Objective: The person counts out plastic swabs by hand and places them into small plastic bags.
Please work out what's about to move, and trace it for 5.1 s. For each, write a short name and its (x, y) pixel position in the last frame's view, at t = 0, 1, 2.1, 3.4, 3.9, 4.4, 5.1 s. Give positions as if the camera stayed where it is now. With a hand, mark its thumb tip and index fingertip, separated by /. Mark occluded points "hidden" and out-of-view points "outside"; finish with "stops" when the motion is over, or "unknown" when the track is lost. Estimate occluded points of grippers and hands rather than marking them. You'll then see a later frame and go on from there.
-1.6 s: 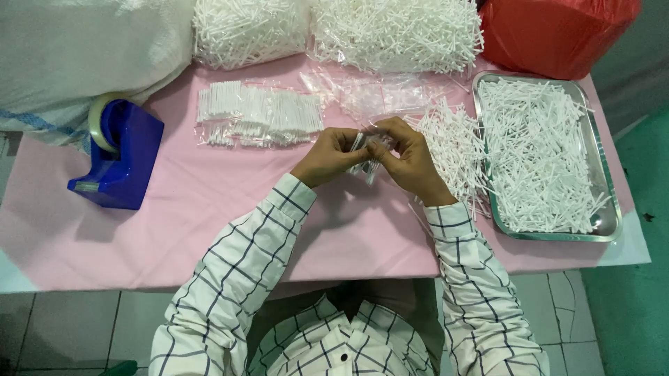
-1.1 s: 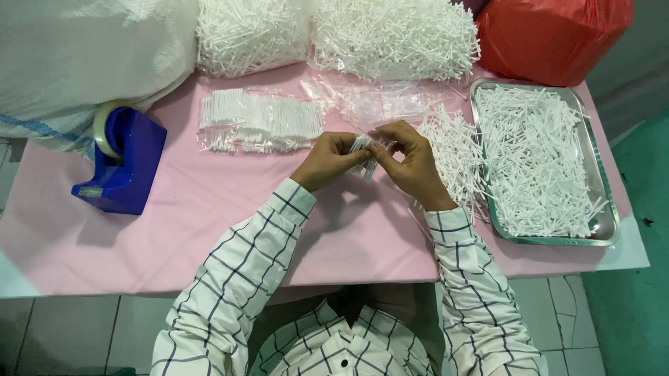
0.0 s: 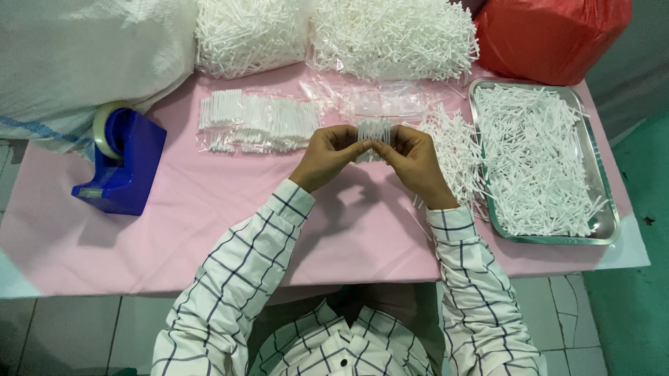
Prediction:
small clear bag of swabs: (373, 138) (364, 150) (364, 151) (369, 136) (372, 128) (376, 138) (371, 144)
left hand: (371, 144)/(367, 145) (370, 152)/(370, 148) (370, 148)/(371, 149) (369, 149)/(366, 144) (378, 146)/(360, 99) (370, 147)/(367, 145) (371, 150)/(371, 147)
right hand: (373, 145)/(378, 146) (375, 142)/(378, 125) (374, 144)/(374, 127) (379, 136)/(391, 117) (389, 132)/(388, 112) (374, 141)/(379, 129) (382, 137)/(384, 129)

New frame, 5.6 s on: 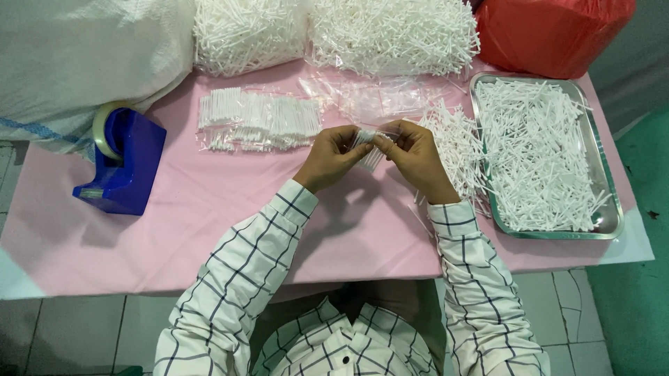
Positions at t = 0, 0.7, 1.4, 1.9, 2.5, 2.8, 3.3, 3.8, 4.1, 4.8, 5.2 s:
small clear bag of swabs: (369, 146) (364, 146) (357, 108) (241, 82) (229, 100) stops
small clear bag of swabs: hidden hidden hidden hidden hidden hidden hidden (265, 96) (269, 77) (287, 105) (287, 105)
left hand: (369, 147)/(368, 148) (359, 135)/(358, 128) (349, 130)/(346, 131) (244, 108)/(251, 119) (242, 115)/(245, 127) (230, 106)/(228, 125) (217, 107)/(212, 94) (271, 97)/(265, 65) (249, 87)/(238, 60) (321, 142)/(315, 151) (329, 156)/(325, 151)
right hand: (375, 141)/(376, 133) (372, 152)/(371, 146) (371, 126)/(367, 123) (273, 99)/(274, 87) (322, 103)/(317, 98) (311, 118)/(308, 115) (302, 128)/(308, 112) (294, 135)/(305, 123) (296, 121)/(303, 124) (319, 115)/(317, 111) (333, 134)/(333, 133)

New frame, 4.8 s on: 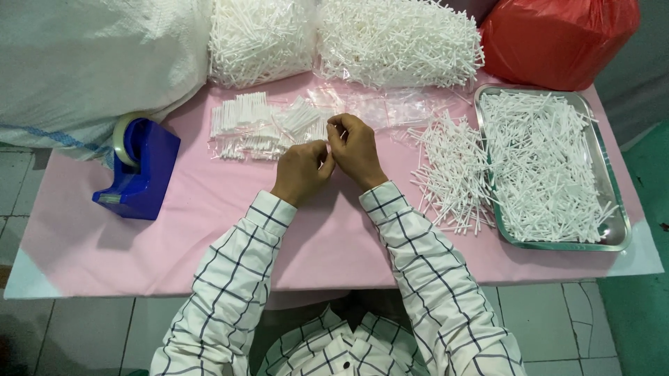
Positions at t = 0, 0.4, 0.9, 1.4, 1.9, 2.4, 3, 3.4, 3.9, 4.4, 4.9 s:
left hand: (331, 154)/(325, 162) (338, 167)/(335, 162) (331, 166)/(333, 149) (331, 160)/(327, 146) (327, 157)/(319, 137) (314, 125)/(301, 105) (314, 134)/(276, 106) (314, 134)/(278, 107) (322, 129)/(291, 97) (342, 173)/(348, 166) (359, 172)/(366, 169)
right hand: (329, 127)/(328, 124) (342, 146)/(343, 144) (343, 148)/(346, 128) (339, 145)/(336, 125) (333, 138)/(333, 117) (324, 134)/(325, 114) (320, 129)/(320, 112) (324, 128)/(337, 110) (326, 138)/(337, 117) (353, 181)/(353, 166) (407, 165)/(411, 151)

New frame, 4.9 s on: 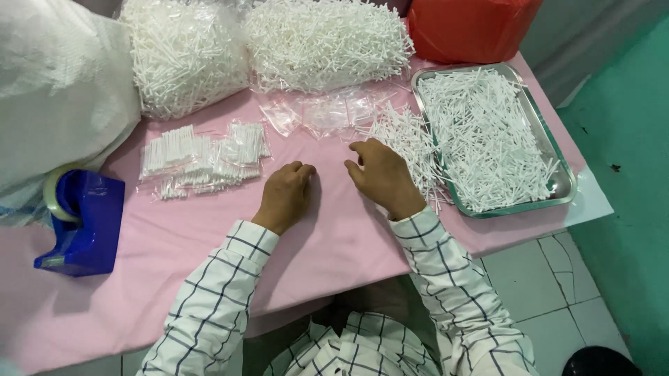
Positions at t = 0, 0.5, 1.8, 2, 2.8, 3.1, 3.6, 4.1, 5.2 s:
small bunch of white swabs: hidden hidden (443, 141) (441, 139) (382, 166) (375, 157) (378, 153) (381, 149) (369, 133)
left hand: (307, 179)/(312, 174) (388, 180)/(372, 163) (377, 181)/(377, 166) (375, 169)/(379, 156) (377, 147)/(384, 153) (367, 143)/(374, 149) (369, 140)/(376, 143) (378, 143)/(381, 142) (373, 137)/(380, 136)
right hand: (348, 163)/(351, 149) (426, 162)/(432, 148) (441, 142)/(439, 141) (436, 143)/(434, 136) (385, 176)/(381, 157) (388, 174)/(381, 160) (387, 154)/(389, 143) (387, 143)/(386, 140) (377, 117)/(378, 118)

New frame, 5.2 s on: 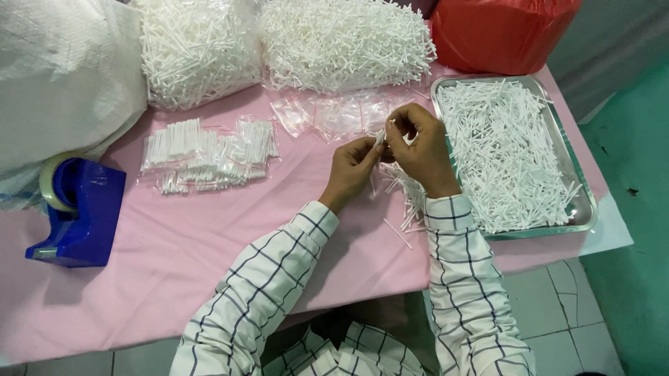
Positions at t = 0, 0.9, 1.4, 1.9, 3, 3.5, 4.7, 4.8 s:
small bunch of white swabs: (379, 141) (347, 132) (346, 133) (343, 131) (348, 138) stops
left hand: (383, 145)/(390, 144) (345, 126)/(351, 120) (338, 122)/(346, 119) (340, 124)/(348, 122) (346, 129)/(353, 128) stops
right hand: (389, 125)/(389, 125) (358, 143)/(361, 140) (364, 145)/(364, 144) (356, 148)/(353, 149) stops

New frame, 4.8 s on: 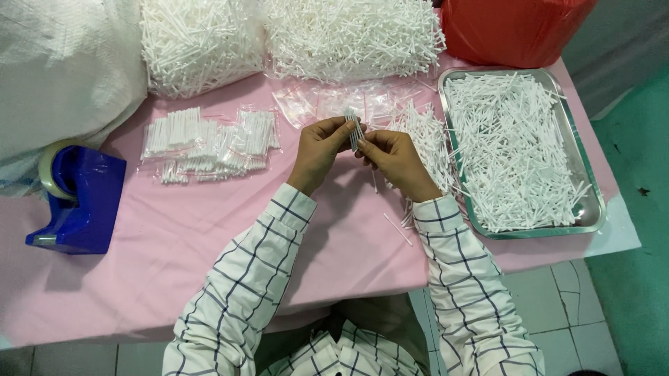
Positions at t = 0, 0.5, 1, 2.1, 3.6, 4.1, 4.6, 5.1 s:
small bunch of white swabs: (354, 129) (354, 131) (349, 128) (352, 130) (315, 174) (314, 177) (310, 177) (321, 176)
left hand: (354, 122)/(358, 118) (353, 123)/(357, 119) (350, 122)/(352, 120) (354, 126)/(355, 122) (310, 175)/(302, 160) (312, 175)/(307, 161) (309, 170)/(304, 153) (329, 170)/(326, 163)
right hand: (359, 141)/(357, 146) (358, 139)/(355, 146) (369, 131)/(364, 144) (356, 136)/(355, 146) (324, 185)/(334, 193) (328, 181)/(324, 177) (330, 176)/(317, 165) (387, 151)/(392, 153)

